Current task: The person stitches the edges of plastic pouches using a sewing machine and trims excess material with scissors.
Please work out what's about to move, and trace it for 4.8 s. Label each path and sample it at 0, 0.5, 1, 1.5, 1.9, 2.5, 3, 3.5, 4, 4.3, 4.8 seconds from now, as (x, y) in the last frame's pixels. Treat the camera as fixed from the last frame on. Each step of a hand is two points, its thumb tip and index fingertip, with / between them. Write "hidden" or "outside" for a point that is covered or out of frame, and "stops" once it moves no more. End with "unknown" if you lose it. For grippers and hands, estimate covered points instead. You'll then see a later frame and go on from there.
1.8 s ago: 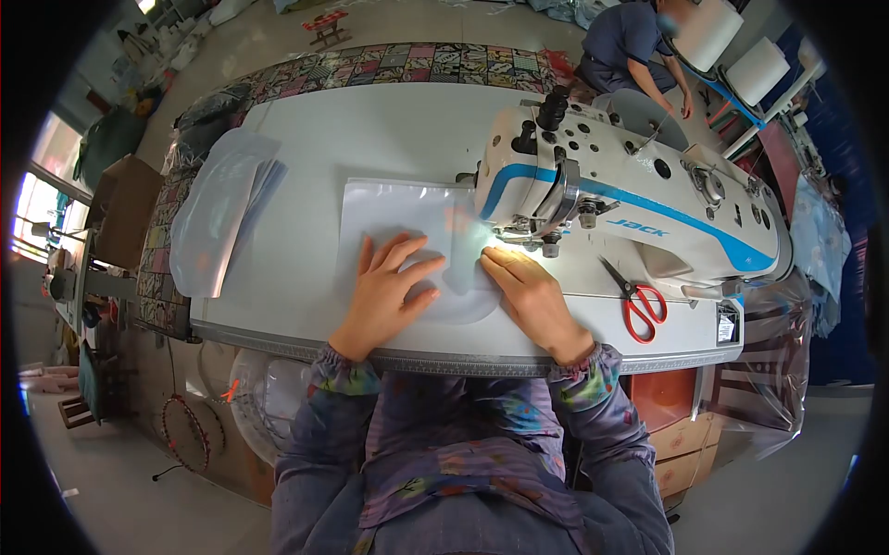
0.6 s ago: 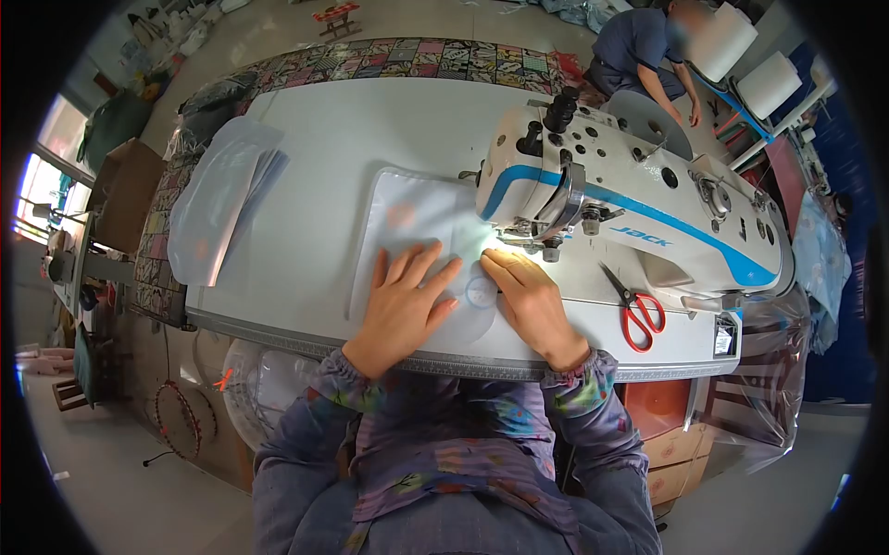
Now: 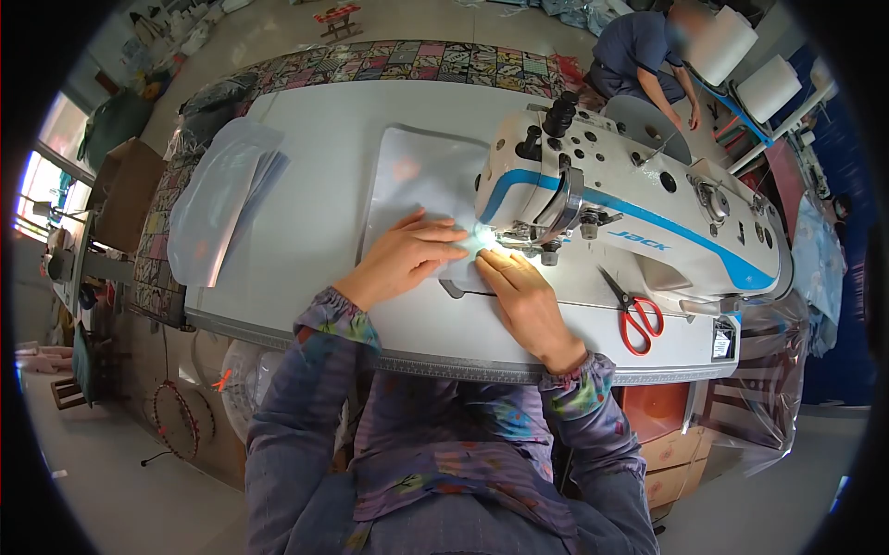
translucent plastic pouch panel: (428, 208) (406, 254) (421, 227) (414, 172) stops
translucent plastic pouch panel: (219, 200) (219, 200) (219, 200) (216, 198) (277, 290) (418, 317) (421, 301) (420, 266) (424, 234) (420, 217) (400, 216)
left hand: (438, 260)/(462, 255) (450, 305)/(472, 278) (419, 262)/(429, 245) (236, 236)/(231, 234) (331, 273)/(339, 248) (480, 288)/(492, 257) (476, 262)/(490, 242) (468, 328)/(477, 308) (456, 292)/(478, 287) (458, 273)/(480, 266) (481, 275)/(494, 259)
right hand: (502, 295)/(483, 258) (503, 297)/(485, 260) (512, 314)/(495, 291) (516, 277)/(501, 250) (453, 317)/(444, 276) (492, 293)/(496, 261) (493, 285)/(500, 253) (493, 299)/(497, 267) (493, 286)/(495, 261) (491, 277)/(494, 256) (498, 282)/(498, 256)

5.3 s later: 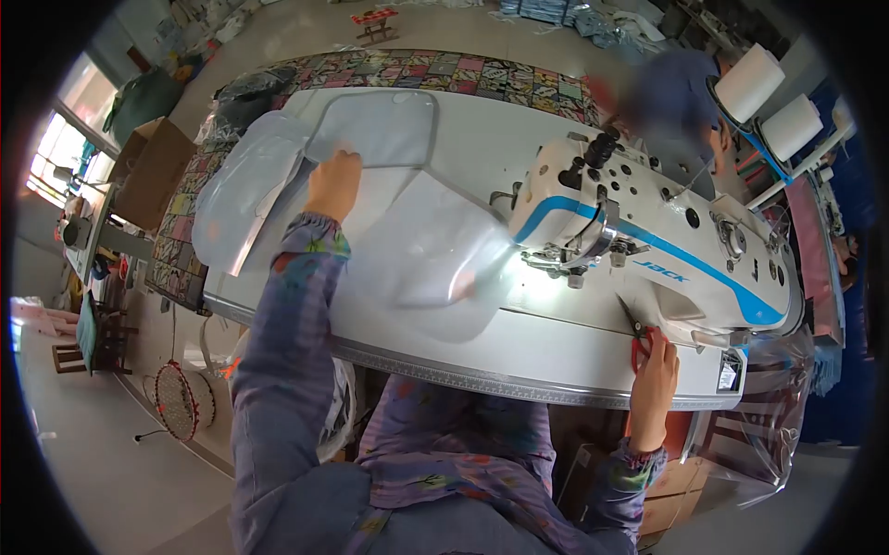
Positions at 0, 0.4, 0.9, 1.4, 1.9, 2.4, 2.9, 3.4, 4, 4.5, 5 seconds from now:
red-handled scissors: (640, 339) (439, 328) (401, 307) (628, 343) (649, 340) stops
translucent plastic pouch panel: (375, 130) (282, 165) (260, 265) (300, 381) hidden hidden hidden hidden hidden hidden hidden
translucent plastic pouch panel: (431, 257) (431, 257) (431, 257) (431, 257) (445, 274) (452, 261) (455, 222) (444, 261) (465, 240) (454, 217) (452, 260)
left hand: (354, 168)/(353, 160) (254, 173)/(256, 160) (251, 318)/(252, 304) (285, 409)/(286, 399) (418, 279)/(424, 247) (445, 311)/(449, 266) (452, 266)/(479, 258) (476, 316)/(488, 286) (479, 288)/(492, 270) (457, 277)/(493, 267) (483, 318)/(499, 300)
right hand: (645, 357)/(656, 331) (438, 350)/(425, 306) (386, 315)/(387, 298) (635, 357)/(639, 332) (522, 307)/(509, 275) (528, 313)/(513, 285) (526, 311)/(511, 278) (527, 314)/(516, 277) (529, 314)/(517, 279) (527, 314)/(515, 277) (528, 327)/(515, 299)

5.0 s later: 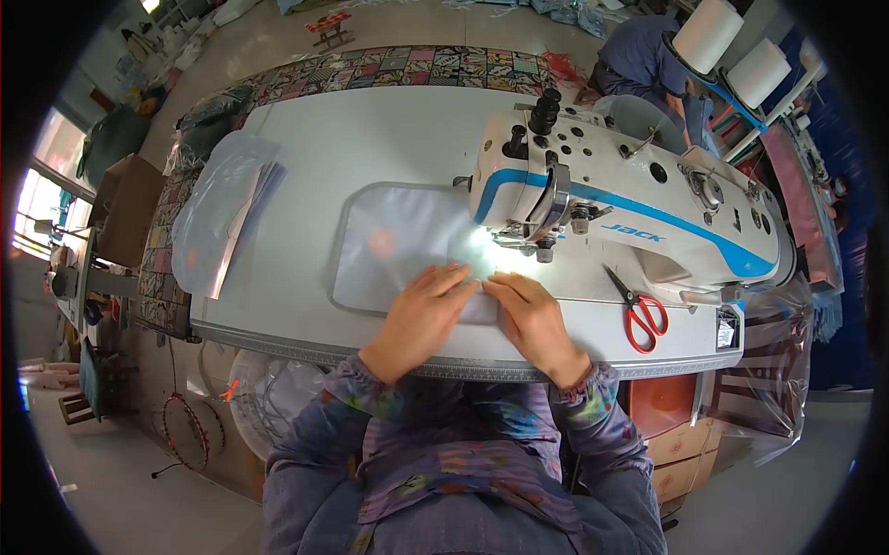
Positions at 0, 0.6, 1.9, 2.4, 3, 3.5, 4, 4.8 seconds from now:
red-handled scissors: (636, 307) (636, 307) (636, 307) (636, 307) (636, 307) (636, 307) (636, 307) (522, 342)
translucent plastic pouch panel: (414, 251) (415, 200) (415, 174) (415, 174) (415, 174) (415, 174) (415, 174) (277, 148)
translucent plastic pouch panel with cartoon print: (221, 212) (221, 212) (423, 313) (425, 295) (417, 257) (419, 214) (412, 205) (408, 284)
left hand: (458, 305)/(473, 285) (233, 239)/(221, 232) (482, 278)/(490, 258) (480, 260)/(483, 249) (470, 315)/(483, 302) (456, 273)/(480, 264) (479, 269)/(485, 257) (239, 153)/(246, 141)
right hand: (506, 308)/(488, 282) (510, 288)/(491, 256) (491, 300)/(497, 267) (490, 304)/(493, 278) (491, 299)/(491, 279) (490, 279)/(491, 257) (491, 277)/(490, 255) (524, 364)/(514, 316)

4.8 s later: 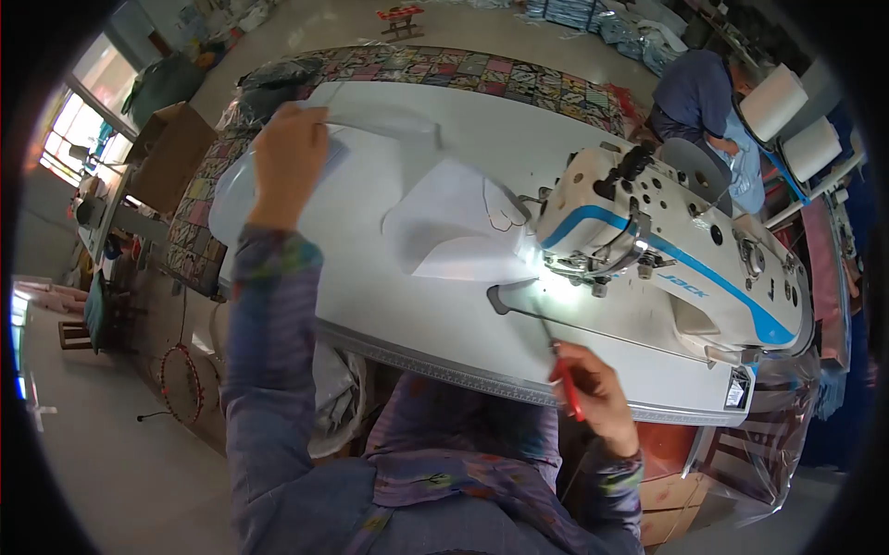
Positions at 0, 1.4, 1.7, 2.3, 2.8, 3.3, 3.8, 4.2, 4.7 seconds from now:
red-handled scissors: (563, 368) (668, 347) stops
left hand: (314, 123)/(322, 112) (360, 298)/(365, 284) (339, 354)/(333, 340) (259, 441)/(246, 430) (176, 531)/(160, 529) outside unknown
right hand: (557, 389)/(555, 342) (566, 353)/(563, 327) (603, 480)/(620, 458) outside unknown

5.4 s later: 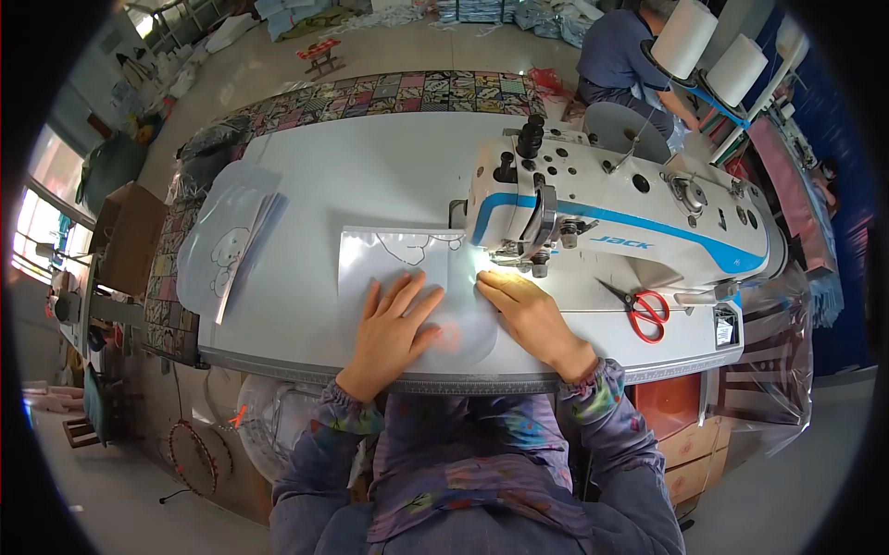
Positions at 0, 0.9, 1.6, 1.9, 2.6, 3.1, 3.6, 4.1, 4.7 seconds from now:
translucent plastic pouch panel with cartoon print: (415, 296) (410, 237) (425, 288) (427, 265) (408, 235) (416, 270) (416, 230) (405, 208) (398, 198)
left hand: (439, 335)/(435, 294) (434, 275)/(454, 259) (460, 328)/(464, 296) (455, 314)/(465, 292) (437, 289)/(470, 268) (463, 341)/(485, 322) (458, 294)/(484, 291) (423, 251)/(437, 241) (238, 265)/(233, 262)
right hand: (507, 312)/(483, 283) (500, 310)/(479, 280) (506, 314)/(485, 282) (507, 313)/(485, 282) (504, 310)/(482, 280) (510, 305)/(491, 287) (526, 298)/(506, 295) (530, 302)/(512, 300) (521, 304)/(505, 302)

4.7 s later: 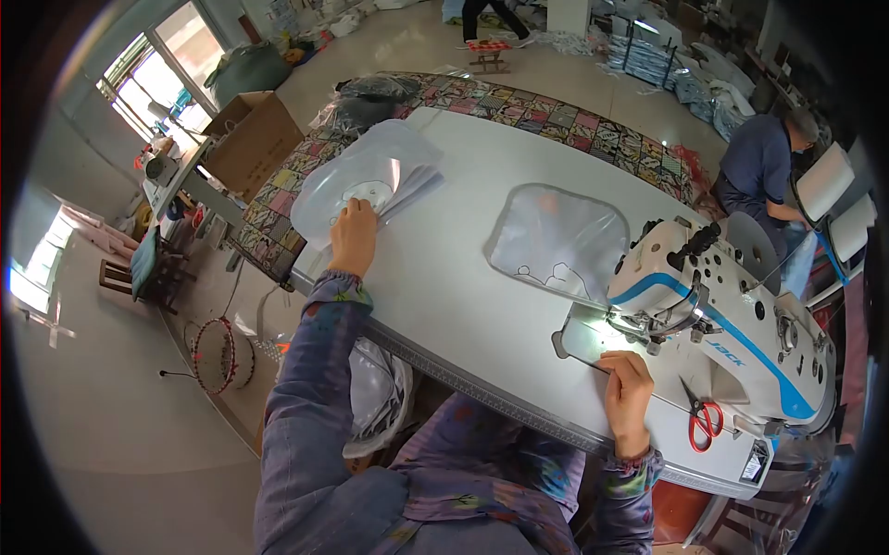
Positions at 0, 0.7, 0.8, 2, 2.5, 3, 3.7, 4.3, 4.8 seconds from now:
red-handled scissors: (699, 413) (699, 413) (699, 413) (699, 413) (699, 413) (699, 413) (699, 413) (691, 412) (473, 321)
translucent plastic pouch panel with cartoon print: (558, 243) (558, 243) (558, 243) (558, 243) (558, 243) (558, 243) (558, 243) (501, 162) (384, 226)
translucent plastic pouch panel with cartoon puppy: (356, 183) (506, 357) (513, 367) (547, 330) (554, 313) (564, 280) (555, 269) (533, 342) (533, 342)
left hand: (370, 215)/(367, 210) (552, 394)/(564, 375) (571, 372)/(576, 359) (584, 347)/(591, 336) (554, 380)/(577, 374) (569, 343)/(587, 346) (589, 344)/(602, 331) (449, 192)/(454, 184) (324, 229)/(333, 213)
right hand: (619, 369)/(607, 362) (568, 353)/(570, 329) (583, 355)/(585, 333) (589, 370)/(600, 346) (588, 370)/(598, 347) (596, 352)/(601, 332) (607, 356)/(609, 337) (694, 432)/(707, 399) (469, 320)/(456, 305)

